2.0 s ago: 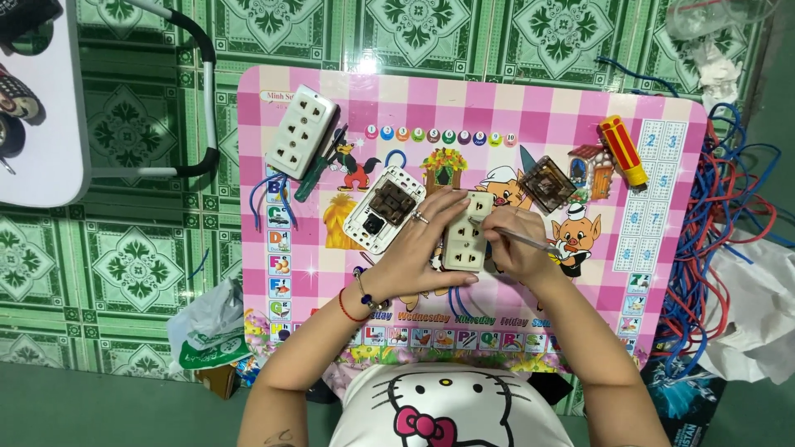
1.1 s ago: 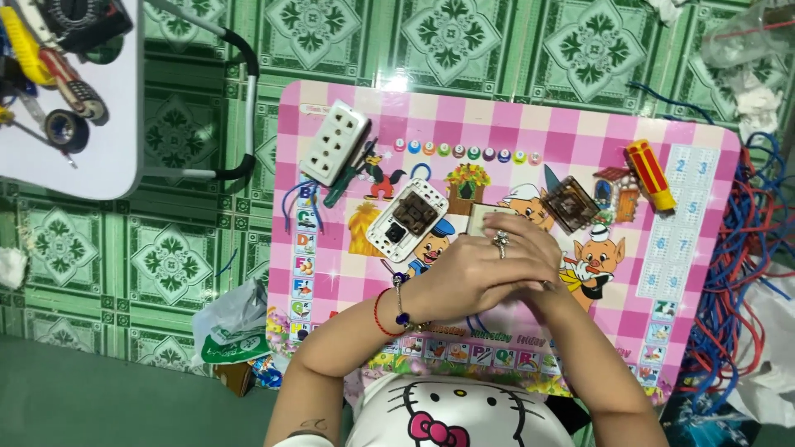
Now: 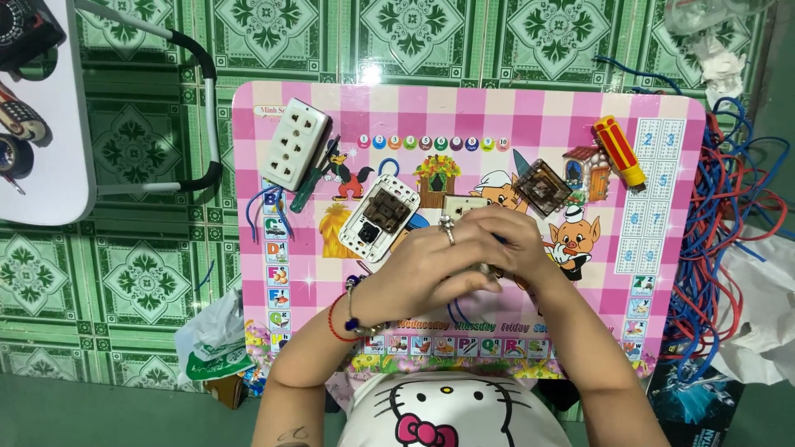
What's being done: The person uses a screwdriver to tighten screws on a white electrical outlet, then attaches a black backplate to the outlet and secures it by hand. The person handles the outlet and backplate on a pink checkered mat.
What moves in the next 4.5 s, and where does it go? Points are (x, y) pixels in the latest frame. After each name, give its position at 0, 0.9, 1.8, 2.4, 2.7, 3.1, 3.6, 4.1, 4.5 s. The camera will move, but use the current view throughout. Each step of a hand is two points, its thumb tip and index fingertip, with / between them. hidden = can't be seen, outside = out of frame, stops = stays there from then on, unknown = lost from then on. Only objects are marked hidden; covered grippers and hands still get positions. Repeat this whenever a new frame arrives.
cream three-socket outlet with blue wires: (463, 221) (463, 221) (458, 220) (461, 224) (462, 224) (461, 224) (461, 240) stops
thin metal screwdriver: (492, 269) (487, 264) (508, 269) (486, 259) (485, 265) (489, 265) hidden hidden hidden
left hand: (500, 284)/(506, 263) (500, 270)/(518, 246) (495, 265)/(494, 261) (478, 254)/(470, 253) (488, 262)/(497, 254) (483, 254)/(492, 250) (486, 249)/(473, 241) (460, 281)/(486, 228) (488, 252)/(497, 249)
right hand: (469, 240)/(461, 233) (467, 236)/(467, 227) (481, 253)/(471, 218) (482, 236)/(470, 217) (457, 251)/(464, 224) (489, 225)/(466, 222) (457, 258)/(451, 209) (451, 241)/(459, 232) (472, 258)/(453, 209)

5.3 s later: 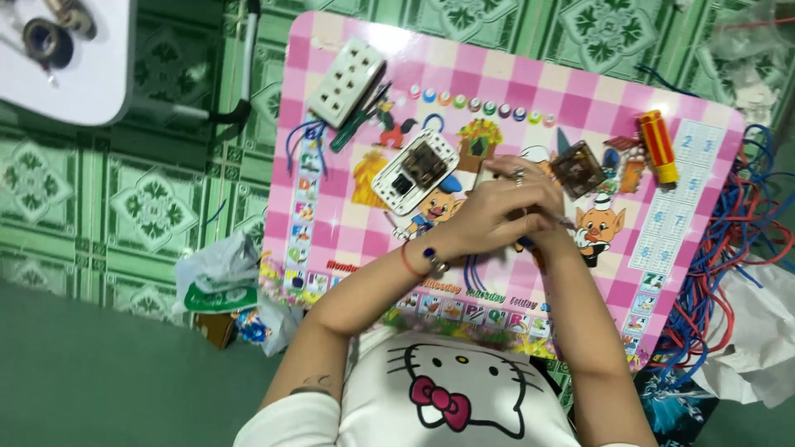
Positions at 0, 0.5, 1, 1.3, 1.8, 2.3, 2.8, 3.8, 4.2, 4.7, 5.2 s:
cream three-socket outlet with blue wires: (492, 201) (488, 207) (486, 204) (485, 207) (485, 212) (487, 212) (496, 211) (501, 223) (500, 222) (500, 217) (501, 212)
thin metal screwdriver: (555, 222) (507, 240) (475, 253) (472, 252) (472, 271) (481, 268) (573, 254) hidden hidden hidden (480, 216)
white plastic bag with green print: (221, 276) (221, 276) (221, 276) (214, 284) (199, 286) (181, 286) (203, 289) stops
left hand: (556, 219)/(559, 217) (399, 216)/(407, 179) (290, 272)/(283, 265) (282, 276)/(267, 266) (268, 280)/(251, 253) (262, 284)/(247, 263) (262, 291)/(247, 262) (553, 232)/(614, 182) (553, 221)/(570, 214) (560, 202)/(555, 191) (518, 190)/(523, 175)
right hand: (499, 200)/(494, 173) (492, 195)/(494, 190) (486, 193)/(489, 190) (487, 193)/(488, 190) (488, 200)/(489, 196) (489, 200)/(489, 196) (493, 197)/(496, 197) (493, 196)/(501, 205) (499, 219)/(496, 186) (503, 210)/(500, 191) (502, 194)/(513, 191)

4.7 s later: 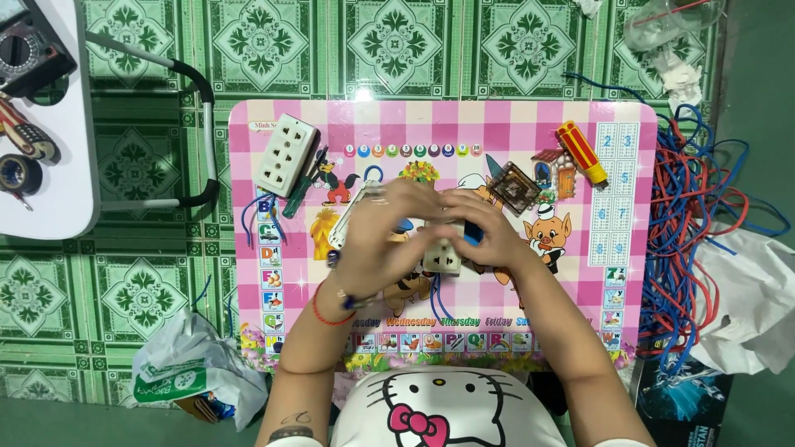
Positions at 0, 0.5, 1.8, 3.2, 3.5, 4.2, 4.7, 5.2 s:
left hand: (453, 229)/(445, 221) (439, 218)/(443, 203) (431, 246)/(424, 219) (430, 245)/(423, 221) (430, 245)/(423, 221) (430, 244)/(421, 221) (455, 270)/(439, 220) (457, 269)/(437, 218)
right hand: (445, 234)/(438, 218) (442, 219)/(450, 215) (442, 225)/(450, 225) (453, 224)/(457, 216) (444, 227)/(448, 224) (443, 225)/(456, 224) (445, 223)/(448, 224) (444, 220)/(456, 221)

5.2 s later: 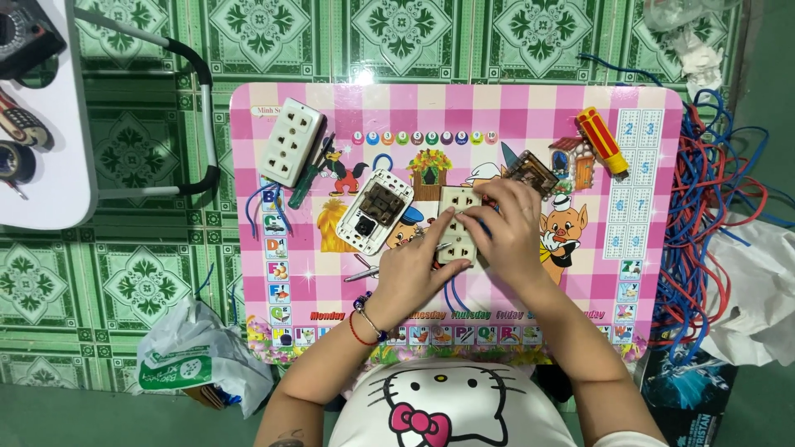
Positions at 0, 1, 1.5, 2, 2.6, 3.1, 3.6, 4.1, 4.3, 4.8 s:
thin metal screwdriver: (363, 276) (363, 276) (363, 276) (363, 276) (413, 266) (434, 231) hidden hidden hidden hidden
left hand: (471, 264)/(449, 211) (473, 266)/(445, 215) (471, 266)/(445, 219) (462, 263)/(437, 216) (326, 276)/(361, 288) (374, 177)/(397, 216) (462, 240)/(472, 255) (510, 290)/(506, 272) (512, 279)/(506, 271) (514, 273)/(511, 269)
right hand: (457, 212)/(469, 214) (495, 190)/(495, 192) (553, 172)/(541, 171) unknown

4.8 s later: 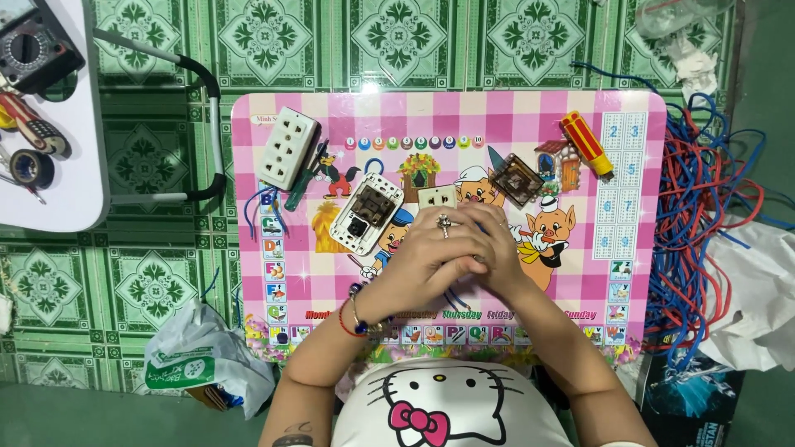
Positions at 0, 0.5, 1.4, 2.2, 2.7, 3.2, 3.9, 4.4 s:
thin metal screwdriver: hidden hidden (458, 253) hidden hidden hidden hidden (337, 257)
left hand: (486, 267)/(487, 264) (467, 278)/(464, 267) (463, 253)/(456, 247) (464, 256)/(466, 246) (464, 256)/(468, 247) (462, 260)/(473, 254) (452, 257)/(457, 250) (364, 245)/(347, 247)
right hand: (464, 241)/(450, 217) (444, 253)/(443, 235) (444, 256)/(444, 240) (444, 251)/(440, 239) (447, 250)/(441, 244) (444, 258)/(442, 236) (446, 249)/(441, 235) (442, 240)/(442, 238)

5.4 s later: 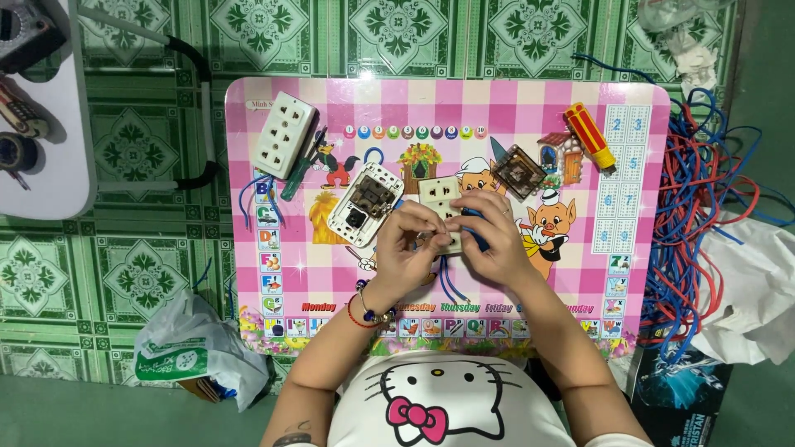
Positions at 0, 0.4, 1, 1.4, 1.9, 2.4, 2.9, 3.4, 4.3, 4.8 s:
thin metal screwdriver: (422, 240) (430, 244) hidden hidden hidden hidden hidden hidden (382, 221) (390, 221)
left hand: (446, 234)/(430, 231) (461, 239)/(449, 236) (470, 235)/(480, 225) (469, 238)/(477, 229) (468, 243)/(477, 228) (464, 240)/(464, 234) (457, 237)/(458, 231) (445, 233)/(458, 224) (410, 217)/(396, 211) (422, 218)/(407, 212)
right hand: (461, 229)/(448, 223) (447, 237)/(450, 229) (450, 237)/(445, 226) (449, 240)/(443, 222) (442, 236)/(444, 221) (437, 233)/(444, 224) stops

